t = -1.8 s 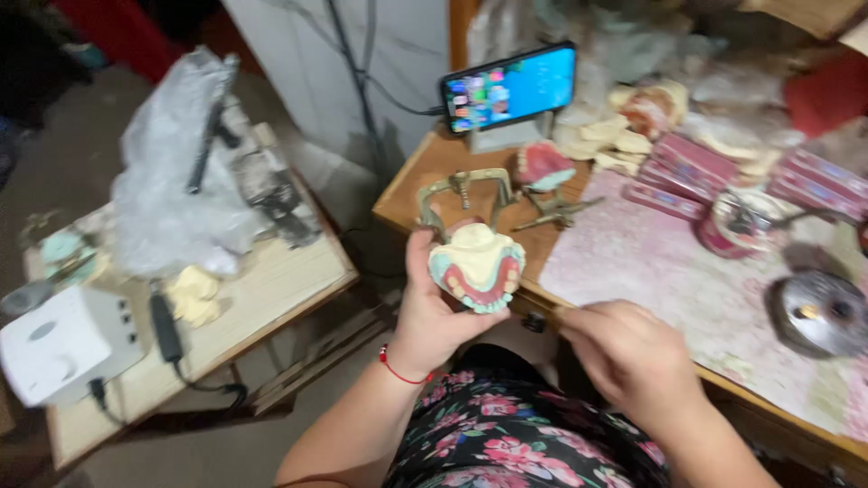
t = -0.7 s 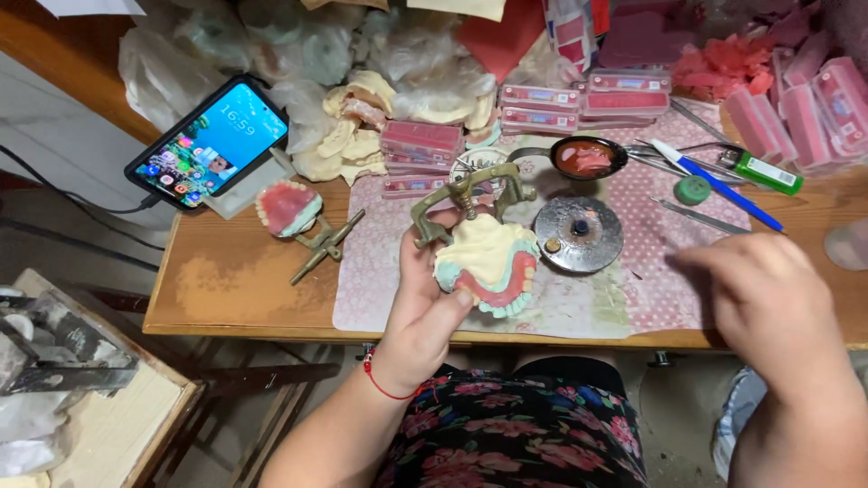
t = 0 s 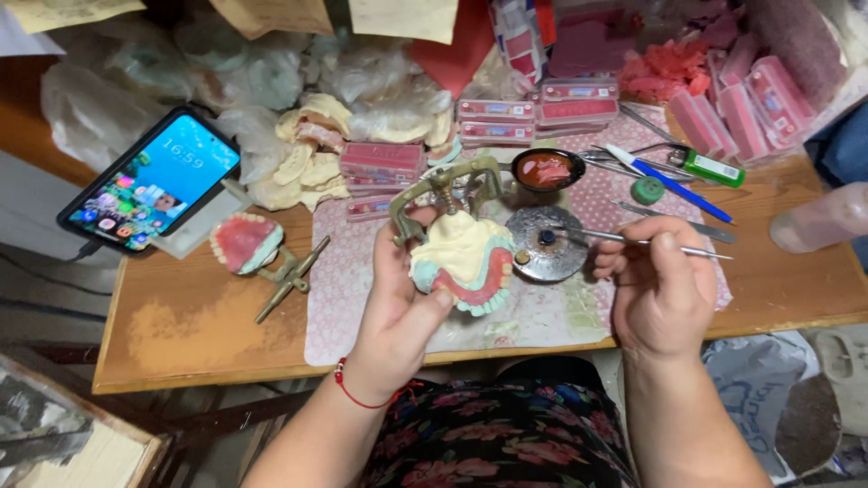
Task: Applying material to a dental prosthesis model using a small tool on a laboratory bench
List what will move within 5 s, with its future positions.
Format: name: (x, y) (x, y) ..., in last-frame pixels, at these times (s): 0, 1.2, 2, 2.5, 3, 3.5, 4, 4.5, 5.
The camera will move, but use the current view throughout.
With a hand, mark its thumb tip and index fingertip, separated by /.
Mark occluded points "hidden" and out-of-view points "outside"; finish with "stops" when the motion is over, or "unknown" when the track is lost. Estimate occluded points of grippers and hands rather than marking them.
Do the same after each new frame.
thin metal wax spatula: (640, 243) (665, 236) (596, 307) (673, 188) (671, 198) (591, 290) (662, 257) (650, 188) (582, 277)
right hand: (661, 235)/(634, 235) (683, 225)/(657, 228) (605, 312)/(598, 296) (688, 174)/(666, 174) (688, 185)/(665, 189) (607, 287)/(592, 280) (676, 249)/(652, 248) (671, 173)/(644, 178) (611, 259)/(584, 268)

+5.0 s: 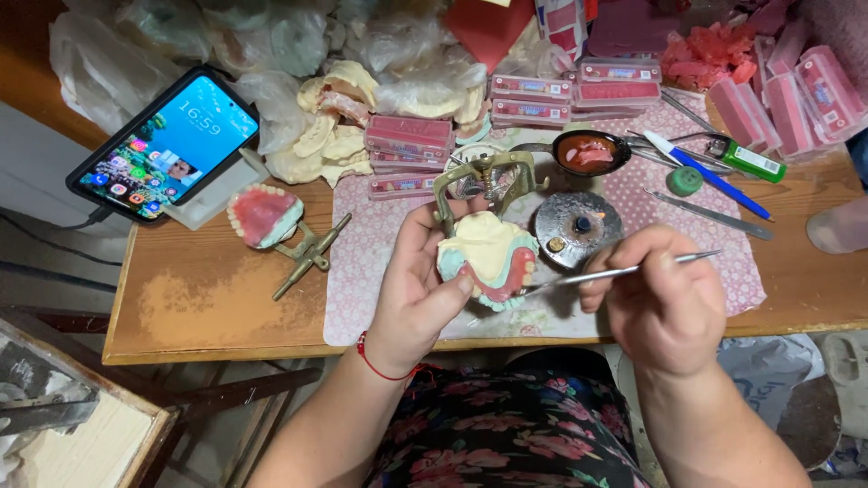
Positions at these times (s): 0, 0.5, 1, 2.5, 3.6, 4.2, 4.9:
thin metal wax spatula: (620, 272) (629, 286) (626, 307) (662, 260) (661, 278) (715, 193) (603, 312)
left hand: (472, 274)/(461, 205) (473, 274)/(459, 207) (475, 274)/(461, 206) (470, 279)/(459, 220) stops
right hand: (654, 255)/(622, 263) (644, 284)/(622, 279) (626, 308)/(612, 308) (695, 250)/(658, 253) (684, 270)/(658, 274) (755, 181)/(709, 183) (630, 315)/(601, 308)

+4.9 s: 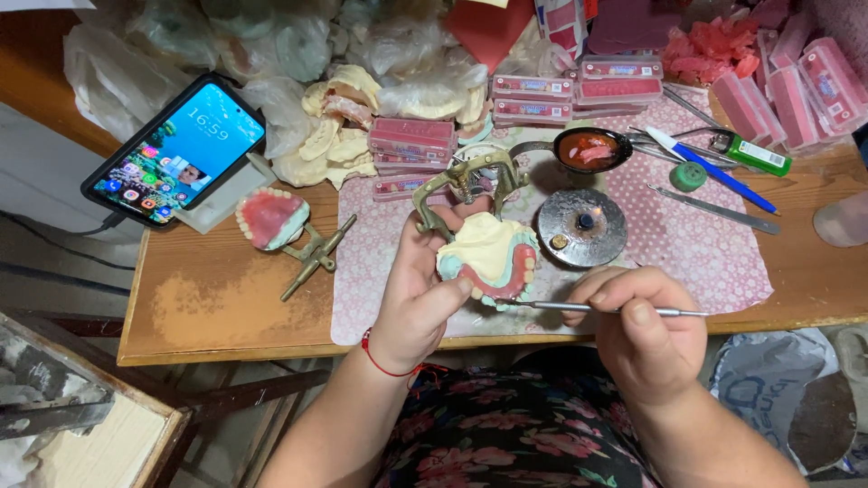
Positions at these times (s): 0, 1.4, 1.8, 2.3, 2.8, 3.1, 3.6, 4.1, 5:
thin metal wax spatula: (604, 308) (705, 185) (628, 284) (593, 313) (611, 316) (596, 333) (716, 199) (710, 194) (596, 313)
left hand: (471, 279)/(458, 220) (470, 283)/(457, 236) (467, 280)/(456, 237) (468, 280)/(454, 240) (466, 281)/(451, 238) (467, 281)/(453, 234) (464, 279)/(453, 228) (465, 287)/(455, 234) (466, 285)/(454, 237)
right hand: (630, 311)/(602, 304) (737, 170)/(695, 173) (668, 273)/(628, 279) (615, 318)/(583, 311) (629, 323)/(595, 311) (611, 340)/(581, 326) (726, 182)/(706, 188) (725, 177)/(697, 182) (600, 316)/(576, 313)

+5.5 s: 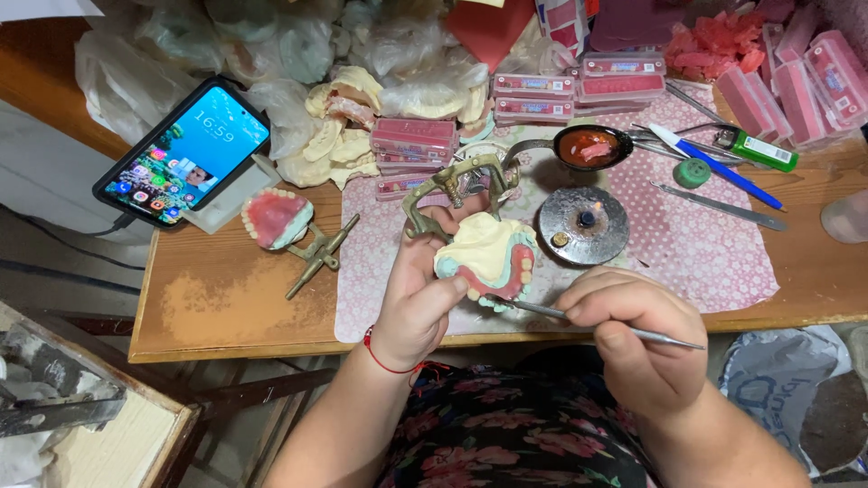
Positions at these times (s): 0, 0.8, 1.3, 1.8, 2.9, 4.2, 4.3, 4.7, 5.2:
thin metal wax spatula: (599, 323) (590, 341) (594, 339) (724, 218) (590, 321) (626, 303) (603, 307) (603, 291) (613, 300)
left hand: (467, 280)/(454, 232) (470, 277)/(453, 226) (472, 275)/(455, 212) (469, 274)/(455, 222) (464, 272)/(445, 220) (463, 268)/(446, 211) (463, 269)/(447, 215) stops
right hand: (608, 329)/(578, 317) (591, 353)/(566, 337) (590, 345)/(570, 336) (742, 202)/(711, 201) (606, 327)/(581, 317) (642, 306)/(621, 296) (618, 313)/(594, 301) (632, 289)/(599, 285) (639, 298)/(593, 297)

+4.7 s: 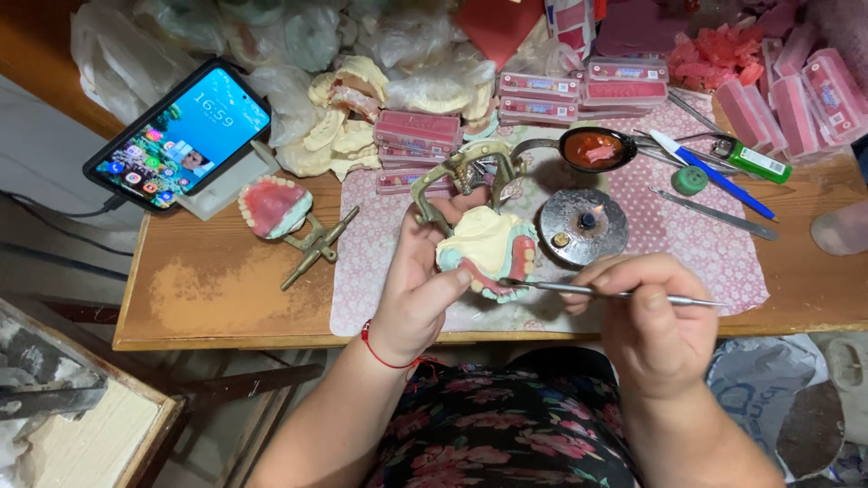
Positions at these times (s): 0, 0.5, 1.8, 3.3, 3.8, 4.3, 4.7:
lower denture model on brass articulator: (487, 244) (491, 247) (517, 291) (520, 320) (532, 323) (535, 336) (543, 357)
thin metal wax spatula: (610, 293) (618, 302) (623, 285) (595, 290) (632, 308) (603, 302) (598, 296)
left hand: (471, 271)/(456, 217) (474, 276)/(456, 218) (523, 371)/(469, 273) (526, 358)/(499, 295) (539, 409)/(538, 305) (544, 367)/(508, 331) (536, 411)/(533, 390)
right hand: (640, 292)/(606, 287) (645, 301)/(598, 299) (510, 354)/(603, 318) (572, 367)/(593, 293) (513, 385)/(606, 336) (596, 390)/(594, 305) (600, 416)/(603, 320)

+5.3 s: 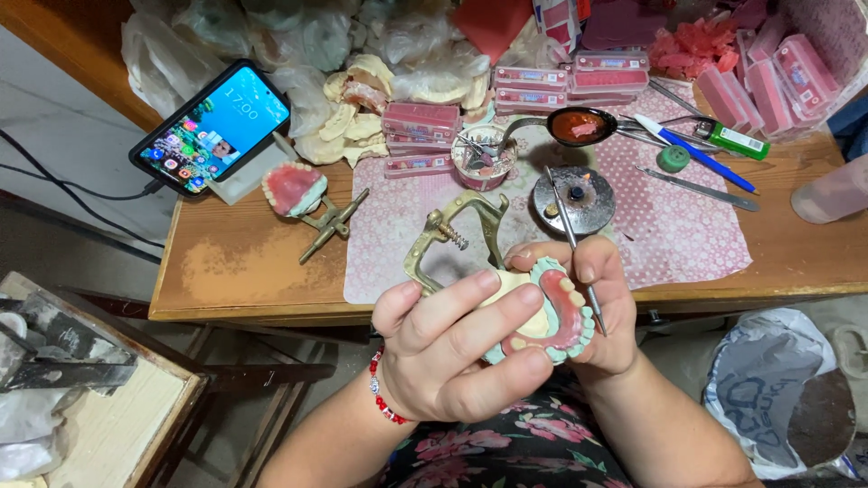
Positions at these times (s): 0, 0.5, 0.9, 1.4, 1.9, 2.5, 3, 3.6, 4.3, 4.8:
lower denture model on brass articulator: (529, 309) (529, 305) (515, 281) (512, 278) (486, 271) (493, 255) (492, 258) (490, 256) (490, 263) (493, 268)
thin metal wax spatula: (575, 251) (582, 251) (599, 251) (605, 258) (692, 206) (679, 153) (617, 240) (605, 268) (680, 144) (648, 199)
left hand: (527, 369)/(539, 357) (524, 340)/(538, 330) (524, 303)/(526, 260) (529, 302)/(520, 261) (500, 291)/(493, 253) (502, 270)/(497, 232) (511, 271)/(502, 238) (519, 284)/(496, 235) (502, 281)/(493, 240) (506, 291)/(499, 244)
right hand: (575, 351)/(586, 283) (579, 366)/(588, 278) (530, 336)/(589, 273) (511, 343)/(582, 282) (688, 208)/(689, 159) (683, 137)/(663, 143) (631, 239)/(603, 239) (605, 274)/(585, 266) (687, 127)/(659, 134) (666, 182)/(639, 195)

